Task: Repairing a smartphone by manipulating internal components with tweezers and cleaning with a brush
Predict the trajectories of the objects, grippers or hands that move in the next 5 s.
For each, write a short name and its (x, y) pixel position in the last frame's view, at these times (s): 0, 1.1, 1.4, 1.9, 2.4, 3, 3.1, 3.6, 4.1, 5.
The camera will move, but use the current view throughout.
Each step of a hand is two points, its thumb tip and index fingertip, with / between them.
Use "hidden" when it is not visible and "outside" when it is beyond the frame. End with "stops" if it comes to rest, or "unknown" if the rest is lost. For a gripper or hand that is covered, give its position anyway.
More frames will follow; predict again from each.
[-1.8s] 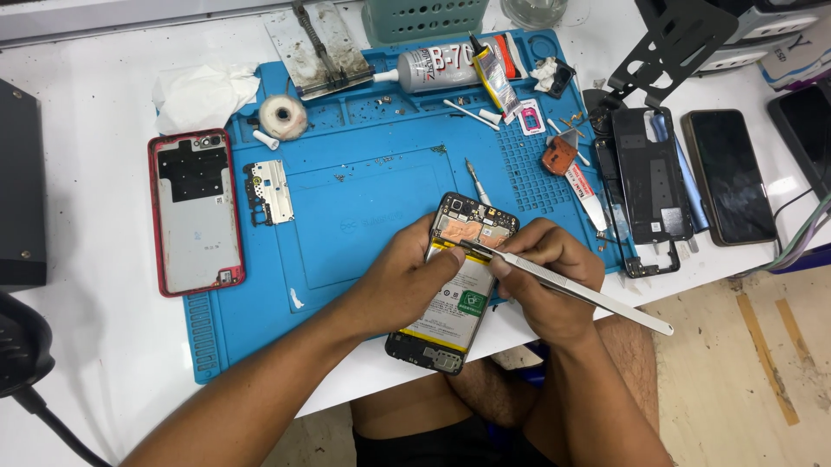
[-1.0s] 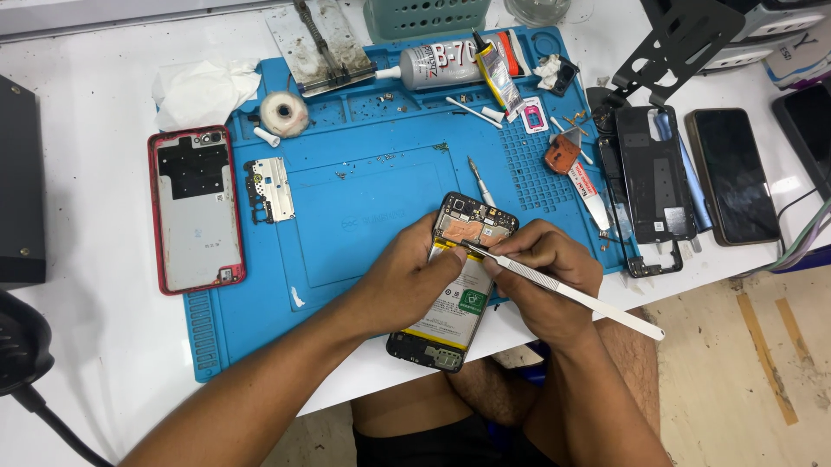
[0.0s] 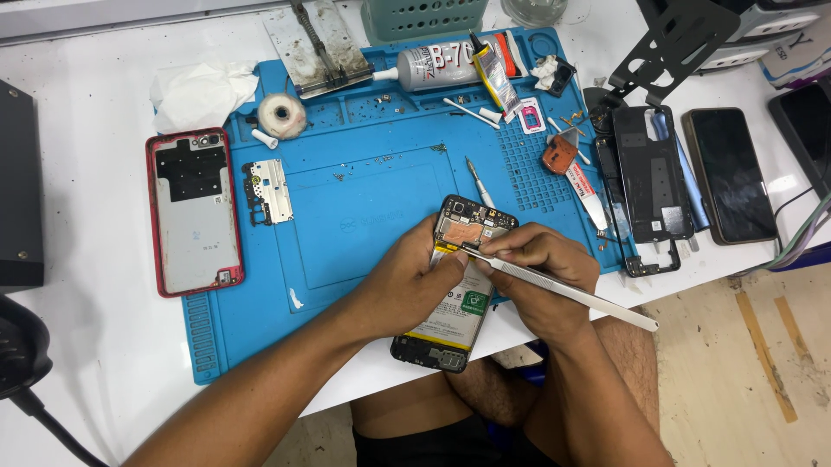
opened smartphone with exposed battery: (456, 284) (458, 283) (456, 283) (457, 282) (457, 279) (455, 277) (455, 276) (449, 284) (417, 297) (337, 347)
long metal tweezers: (561, 287) (566, 278) (572, 281) (567, 281) (562, 286) (576, 278) (593, 275) (488, 230) (422, 256) (308, 312)
left hand: (458, 258)/(485, 242) (457, 257)/(481, 246) (458, 257)/(481, 244) (459, 254)/(483, 241) (461, 256)/(480, 235) (449, 252)/(474, 241) (449, 251)/(474, 241) (455, 255)/(477, 241) (423, 278)/(449, 258) (340, 334)/(332, 275)
right hand: (477, 266)/(500, 266) (493, 256)/(517, 255) (496, 259)/(521, 264) (485, 261)/(511, 262) (479, 260)/(501, 248) (493, 269)/(512, 254) (529, 263)/(534, 260) (487, 248)/(486, 249) (454, 255)/(448, 255) (338, 292)/(341, 287)

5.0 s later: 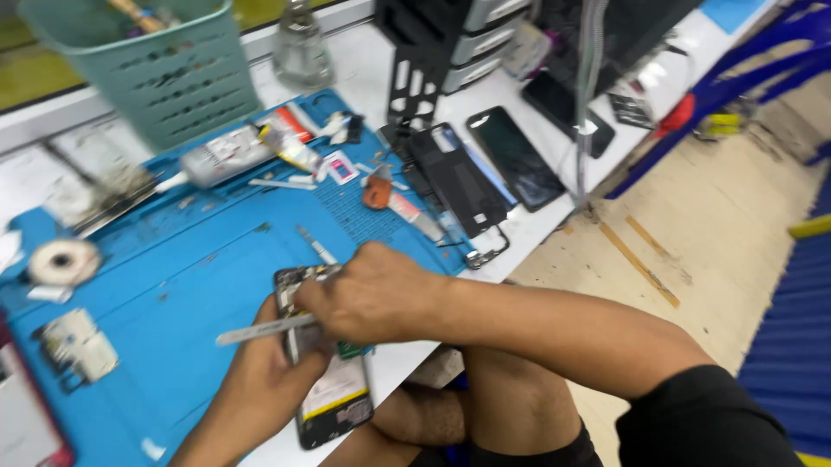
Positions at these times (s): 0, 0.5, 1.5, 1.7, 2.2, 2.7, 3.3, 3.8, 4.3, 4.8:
opened smartphone with exposed battery: (322, 357) (434, 283) (439, 281) (439, 282) (438, 279) (436, 274) (435, 273) (437, 272) (428, 274) (429, 281)
long metal tweezers: (292, 323) (456, 228) (484, 210) (497, 196) (602, 230) (633, 257) (541, 245) (531, 239) (525, 236) (534, 248)
left hand: (325, 343)/(316, 286) (441, 288)/(447, 236) (435, 290)/(455, 245) (432, 290)/(455, 244) (435, 279)/(459, 230) (436, 275)/(451, 231) (448, 248)/(456, 225) (445, 249)/(456, 229) (450, 249)/(456, 236) (450, 252)/(457, 237)
right hand: (323, 302)/(325, 297) (454, 247)/(470, 237) (481, 233)/(487, 251) (489, 228)/(496, 245) (569, 258)/(583, 264) (598, 273)/(590, 253) (543, 271)/(543, 232) (535, 258)/(537, 231) (508, 230)/(506, 211) outside

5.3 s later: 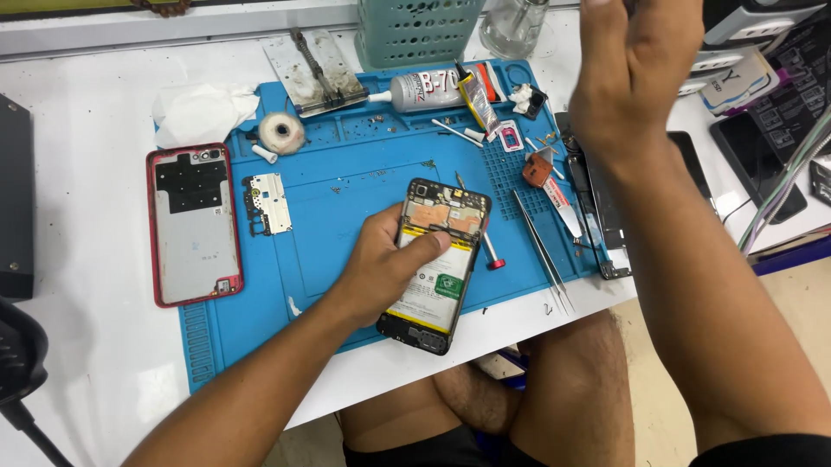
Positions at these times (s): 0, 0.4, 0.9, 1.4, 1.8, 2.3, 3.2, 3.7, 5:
wooden-handled brush: hidden (559, 141) (597, 18) outside outside outside (596, 31) (518, 247) (547, 254)

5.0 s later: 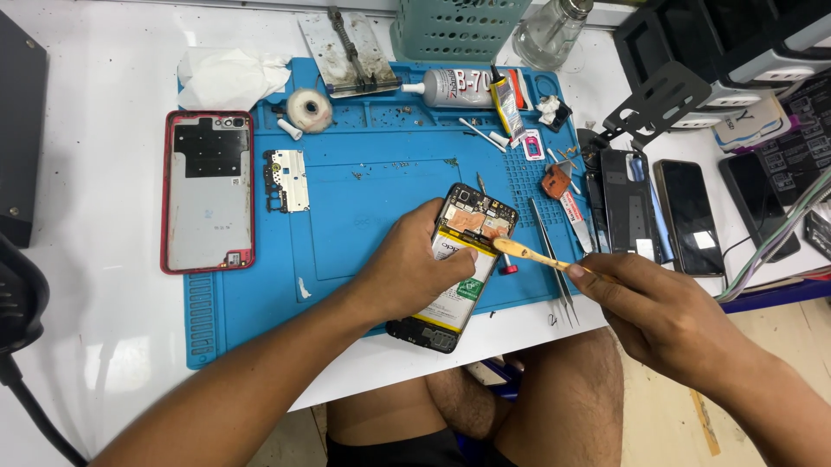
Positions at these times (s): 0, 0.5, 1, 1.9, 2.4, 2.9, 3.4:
wooden-handled brush: (564, 266) (538, 259) (546, 264) (547, 268) (539, 261) (546, 269) (546, 262)
right hand: (603, 298)/(574, 270) (575, 291)/(546, 265) (581, 294)/(553, 269) (585, 299)/(556, 273) (576, 291)/(545, 266) (581, 301)/(553, 275) (581, 293)/(552, 269)

